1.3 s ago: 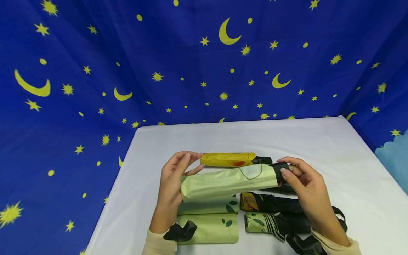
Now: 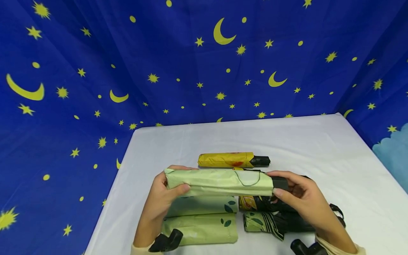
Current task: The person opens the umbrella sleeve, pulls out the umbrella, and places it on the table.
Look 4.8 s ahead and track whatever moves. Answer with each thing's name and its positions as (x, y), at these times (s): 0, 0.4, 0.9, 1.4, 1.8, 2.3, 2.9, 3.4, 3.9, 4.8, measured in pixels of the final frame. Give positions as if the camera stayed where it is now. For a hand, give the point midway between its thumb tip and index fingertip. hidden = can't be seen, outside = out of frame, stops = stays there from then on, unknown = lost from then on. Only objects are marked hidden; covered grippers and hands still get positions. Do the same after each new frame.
light green umbrella sleeve with line pattern: (219, 182) (213, 184) (214, 184) (211, 186) (207, 188) (205, 187) (206, 187) (202, 187) (197, 187) (186, 182)
left hand: (188, 177) (184, 180) (184, 180) (182, 183) (177, 183) (169, 183) (165, 184) (162, 184) (159, 185) (149, 182)
right hand: (270, 180) (270, 181) (277, 181) (284, 183) (291, 183) (298, 180) (305, 180) (310, 180) (315, 180) (331, 178)

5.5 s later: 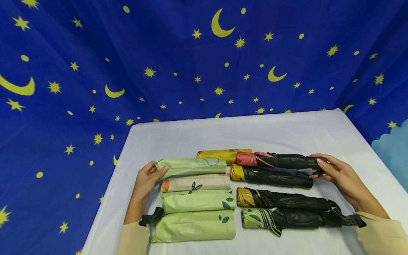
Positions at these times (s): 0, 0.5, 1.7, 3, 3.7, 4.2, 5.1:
light green umbrella sleeve with line pattern: (191, 167) (196, 166) (198, 162) stops
black and pink folded umbrella: (280, 161) (276, 160) (263, 160) stops
black folded umbrella with green stripes: hidden hidden (256, 152) (284, 151) (281, 149) (281, 149) (286, 148)
left hand: (163, 165) (166, 161) (202, 149) (197, 148) (201, 149) (197, 148) (193, 148)
right hand: (313, 160) (303, 162) (260, 150) (272, 149) (270, 149) (273, 148) (283, 147)

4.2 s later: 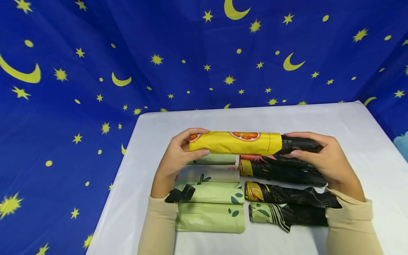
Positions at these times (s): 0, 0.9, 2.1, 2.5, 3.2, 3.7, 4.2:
yellow umbrella sleeve with orange slice print: (235, 143) (237, 142) (228, 139) (222, 137) (216, 138) (211, 137) (207, 137)
left hand: (207, 142) (202, 142) (192, 139) (186, 138) (182, 137) (176, 136) (173, 136)
right hand: (288, 144) (299, 143) (314, 141) (318, 141) (322, 142) (323, 142) (328, 142)

